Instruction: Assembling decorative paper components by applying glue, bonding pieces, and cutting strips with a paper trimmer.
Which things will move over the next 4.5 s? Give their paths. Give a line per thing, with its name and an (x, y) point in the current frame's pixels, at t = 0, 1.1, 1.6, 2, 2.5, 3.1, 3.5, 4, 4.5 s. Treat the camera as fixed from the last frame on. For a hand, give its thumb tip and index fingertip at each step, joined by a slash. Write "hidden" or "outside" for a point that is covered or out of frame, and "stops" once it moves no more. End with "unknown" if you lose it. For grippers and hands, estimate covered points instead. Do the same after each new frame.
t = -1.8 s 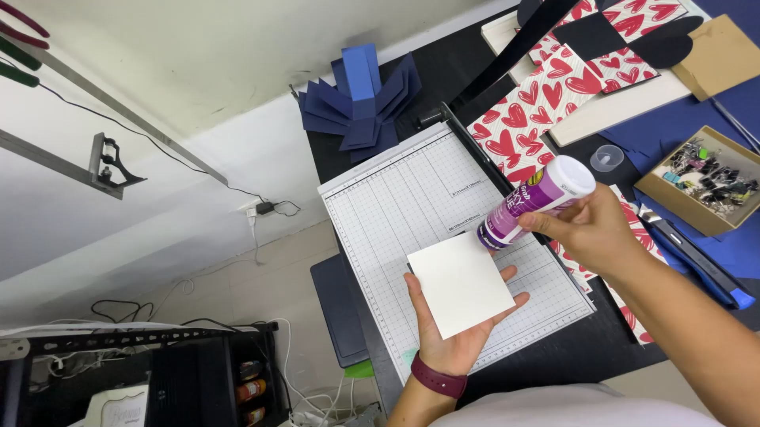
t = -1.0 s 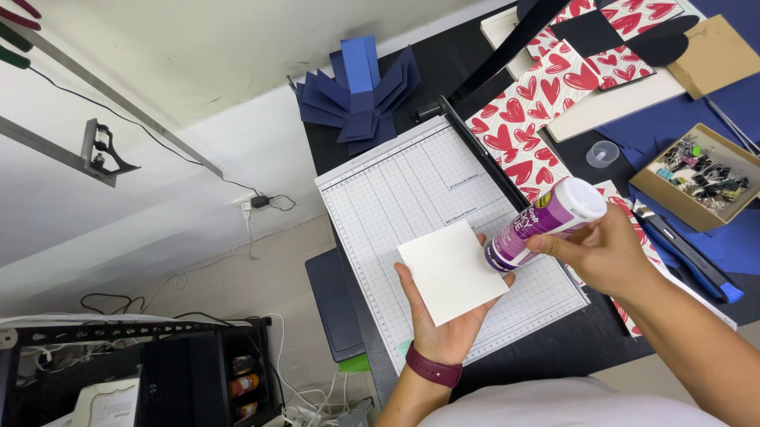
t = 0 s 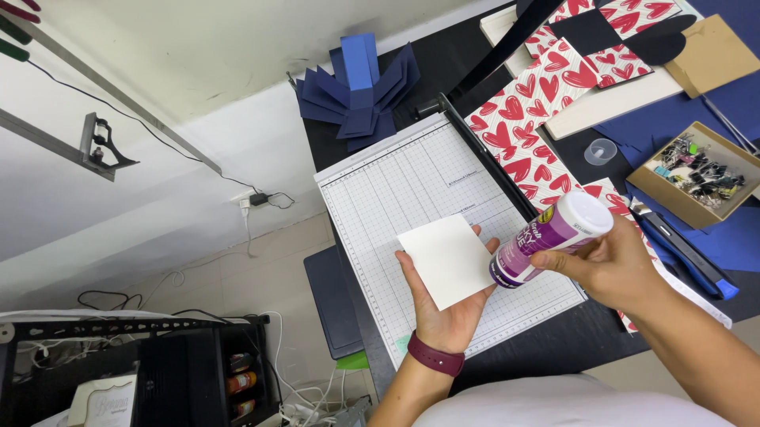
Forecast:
purple tacky glue bottle: (549, 237) (507, 256) (495, 232) (487, 206) (473, 187) (481, 206) (492, 182) (477, 187) (500, 178)
heart-patterned paper square with white back: (448, 261) (454, 251) (463, 258) stops
left hand: (397, 253)/(458, 221) (408, 247)/(466, 222) (411, 251)/(474, 219) (415, 250)/(476, 217) (417, 250)/(471, 220) (412, 250)/(467, 220) (415, 252)/(480, 226) (417, 253)/(474, 222) (415, 254)/(479, 226)
right hand: (534, 262)/(536, 236) (493, 284)/(490, 249) (481, 255)/(485, 221) (470, 226)/(479, 208) (456, 206)/(465, 186) (465, 226)/(475, 209) (476, 199)/(481, 174) (458, 207)/(470, 181) (482, 195)/(491, 166)

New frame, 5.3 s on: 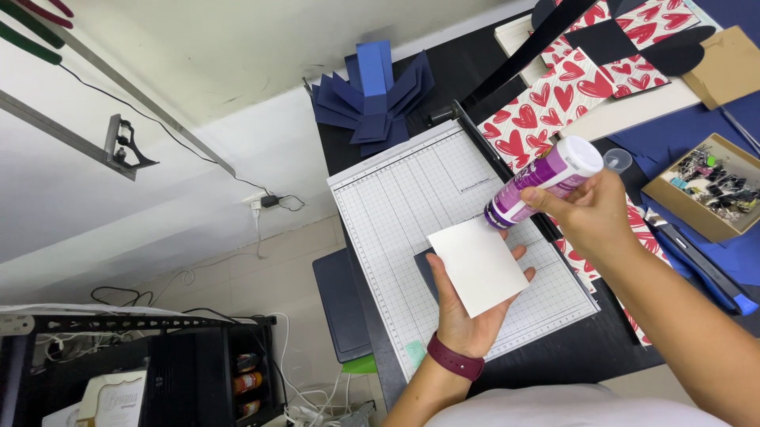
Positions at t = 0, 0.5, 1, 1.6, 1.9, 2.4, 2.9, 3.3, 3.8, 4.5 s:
purple tacky glue bottle: (541, 183) (527, 233) (521, 206) (520, 220) (556, 232) (558, 230) (541, 226) (565, 217) (546, 265) (570, 255)
right hand: (523, 192)/(531, 172) (508, 253)/(517, 233) (499, 227)/(507, 192) (501, 242)/(503, 213) (536, 252)/(540, 227) (538, 257)/(549, 212) (522, 250)/(530, 217) (543, 233)/(556, 209) (529, 296)/(530, 255) (549, 277)/(559, 249)

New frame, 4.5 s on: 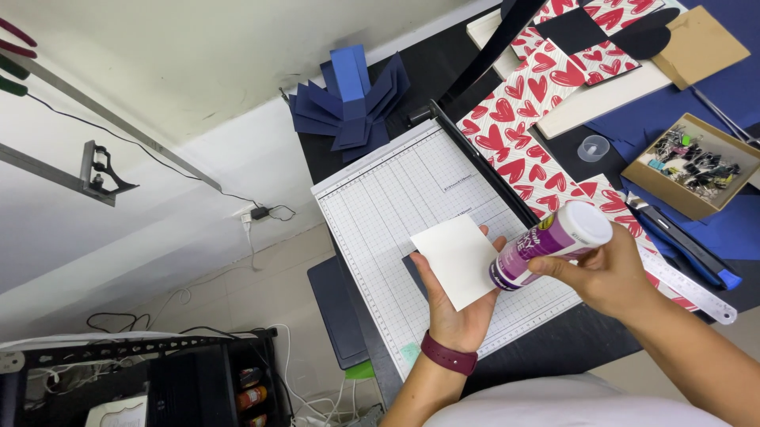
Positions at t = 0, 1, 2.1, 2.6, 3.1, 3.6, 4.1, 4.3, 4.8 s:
purple tacky glue bottle: (550, 246) (529, 262) (614, 131) stops
heart-patterned paper square with white back: (458, 261) (462, 256) (381, 269) (419, 254) (456, 257) (455, 261) (454, 269) stops
dark navy cardstock box sleeve: (416, 275) (416, 275) (416, 275) (416, 275) (416, 275) (416, 279) (416, 283) (418, 287) (436, 269)
left hand: (411, 254)/(471, 225) (415, 254)/(472, 224) (335, 275)/(382, 231) (453, 289)/(379, 216) (486, 286)/(443, 217) (486, 305)/(435, 223) (415, 290)/(403, 272) (422, 287)/(407, 268) (427, 287)/(409, 264)
right hand: (532, 268)/(539, 240) (513, 290)/(518, 256) (594, 143)/(626, 112) (607, 147)/(613, 157) (479, 243)/(485, 252) (481, 246)/(481, 259) (484, 248)/(487, 263) stops

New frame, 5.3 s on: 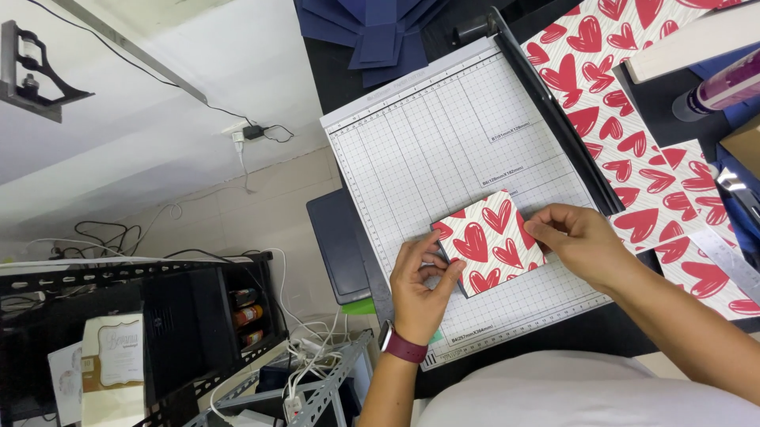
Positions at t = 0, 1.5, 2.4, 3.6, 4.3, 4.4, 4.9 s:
dark navy cardstock box sleeve: (484, 247) (490, 244) (493, 244) (492, 243) (501, 248) stops
left hand: (463, 264)/(441, 233) (461, 263)/(440, 232) (459, 263)/(436, 225) (484, 307)/(436, 220) stops
right hand: (529, 223)/(525, 234) (524, 232)/(527, 234) (527, 234)/(503, 201) (519, 236)/(513, 184) (552, 260)/(537, 230) stops

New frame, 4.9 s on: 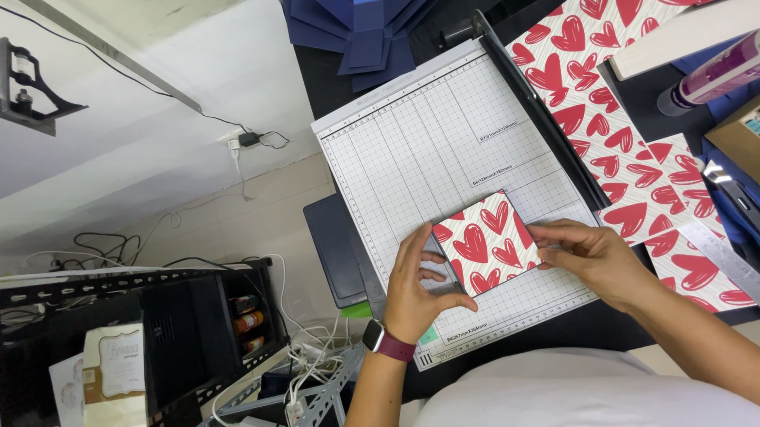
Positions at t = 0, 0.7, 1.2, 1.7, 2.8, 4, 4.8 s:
heart-patterned paper square with white back: (486, 243) (486, 243) (489, 243) (483, 245) (493, 248) (465, 235) (396, 185)
dark navy cardstock box sleeve: (483, 247) (484, 246) (487, 246) (481, 249) (490, 253) (457, 244) (398, 199)
wide heart-patterned paper strip: (601, 26) (601, 26) (601, 26) (601, 26) (601, 26) (601, 26) outside
left hand: (477, 308)/(429, 224) (477, 307)/(429, 223) (484, 306)/(435, 225) (485, 305)/(435, 227) (488, 308)/(438, 230) (467, 290)/(410, 224) (404, 235)/(346, 185)
right hand: (542, 255)/(528, 230) (540, 256)/(528, 228) (525, 246)/(524, 204) (476, 277)/(472, 207) (518, 348)/(504, 283) (637, 222)/(617, 195) (640, 30)/(645, 16)

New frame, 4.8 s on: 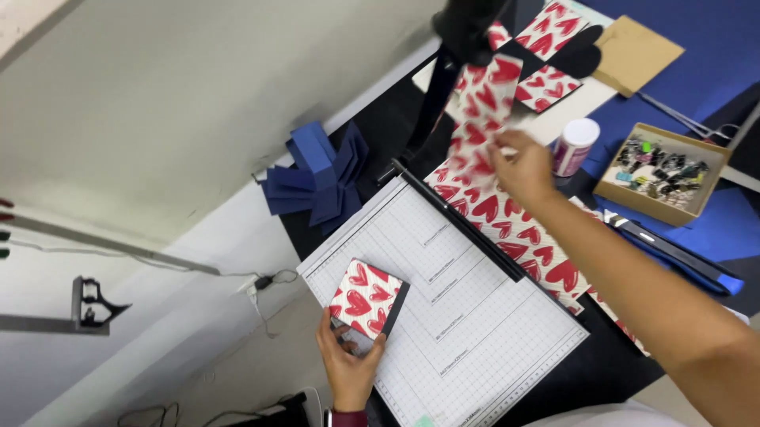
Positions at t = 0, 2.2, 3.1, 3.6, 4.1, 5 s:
dark navy cardstock box sleeve: (369, 308) (397, 296) (409, 304) (410, 305) (410, 304) (387, 302)
wide heart-patterned paper strip: (483, 119) (520, 344) stops
steel ruler: hidden (643, 223) (490, 322) (490, 322) (488, 323) (605, 245)
left hand: (382, 337)/(326, 308) (391, 314)/(371, 302) (396, 332)/(383, 308) (399, 335)/(385, 310) (397, 333)/(385, 310) (363, 330)/(378, 315)
right hand: (492, 146)/(494, 136) (683, 304)/(685, 310) (548, 367)/(528, 324) (548, 368)/(529, 325) (545, 368)/(526, 325) (639, 291)/(650, 256)

